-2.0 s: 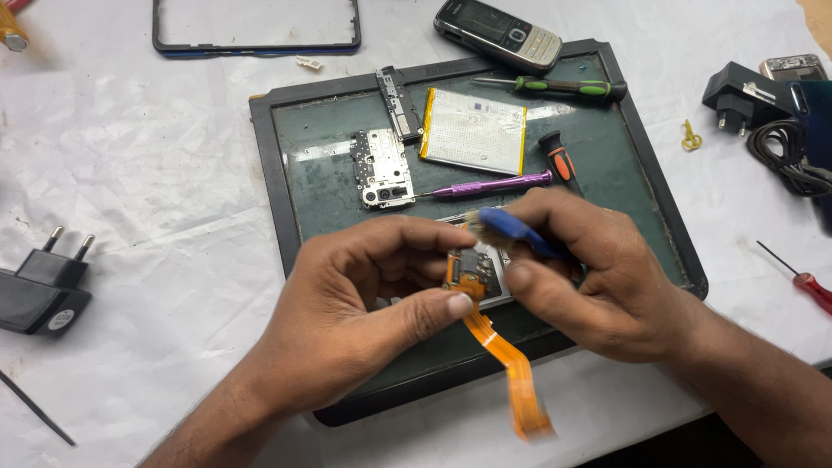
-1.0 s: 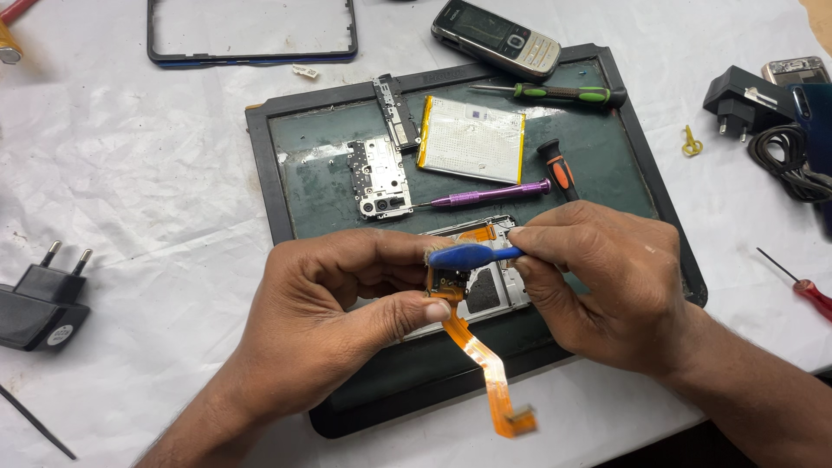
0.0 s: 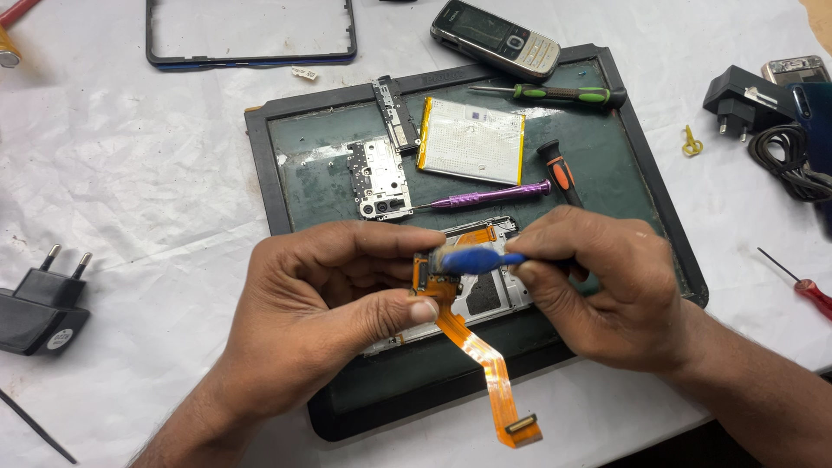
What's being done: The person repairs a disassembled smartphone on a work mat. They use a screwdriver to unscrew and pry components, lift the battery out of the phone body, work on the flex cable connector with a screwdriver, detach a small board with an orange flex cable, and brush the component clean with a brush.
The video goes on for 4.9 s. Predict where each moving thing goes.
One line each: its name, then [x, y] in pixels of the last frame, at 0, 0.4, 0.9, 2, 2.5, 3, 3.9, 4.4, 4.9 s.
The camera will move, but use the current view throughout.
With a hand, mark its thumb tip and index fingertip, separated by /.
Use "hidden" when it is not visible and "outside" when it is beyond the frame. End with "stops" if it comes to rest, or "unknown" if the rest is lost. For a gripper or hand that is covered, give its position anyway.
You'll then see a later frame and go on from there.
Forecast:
blue toothbrush: [501, 260] [494, 283] [500, 267] [479, 282] [489, 262] [501, 249] [503, 248] [491, 283] [502, 251]
small circuit board with orange flex cable: [447, 319] [444, 318] [448, 319] [462, 334] [453, 328] [436, 311] [440, 316] stops
left hand: [421, 307]/[433, 239] [418, 304]/[428, 237] [418, 306]/[431, 239] [438, 317]/[456, 259] [430, 313]/[449, 261] [411, 297]/[421, 231] [417, 305]/[425, 240] [414, 300]/[420, 231] [416, 307]/[429, 240]
right hand: [517, 269]/[521, 251] [511, 288]/[513, 270] [515, 274]/[517, 259] [497, 281]/[501, 263] [506, 258]/[516, 242] [521, 245]/[527, 234] [524, 245]/[533, 230] [507, 281]/[511, 259] [521, 248]/[528, 233]

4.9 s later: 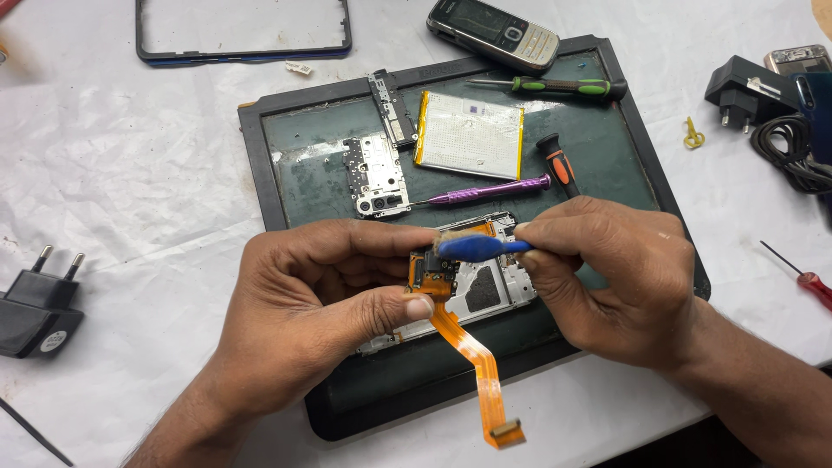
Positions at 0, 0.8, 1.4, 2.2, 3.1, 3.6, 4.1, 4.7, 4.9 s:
blue toothbrush: [502, 247] [481, 276] [495, 252] [491, 257] [494, 260] [485, 271] [494, 243] [478, 282] [478, 276]
small circuit board with orange flex cable: [442, 319] [455, 334] [440, 317] [445, 320] [439, 315] [440, 311] [437, 314] [446, 321] [447, 323]
left hand: [415, 304]/[427, 236] [429, 321]/[449, 266] [415, 302]/[430, 242] [421, 307]/[437, 244] [412, 299]/[423, 234] [410, 290]/[418, 226] [414, 295]/[425, 238] [416, 303]/[430, 239] [420, 309]/[435, 248]
right hand: [521, 243]/[528, 228] [500, 269]/[511, 253] [514, 246]/[525, 234] [509, 251]/[520, 237] [510, 255]/[519, 240] [503, 269]/[507, 250] [510, 247]/[518, 230] [496, 279]/[503, 260] [497, 272]/[503, 253]

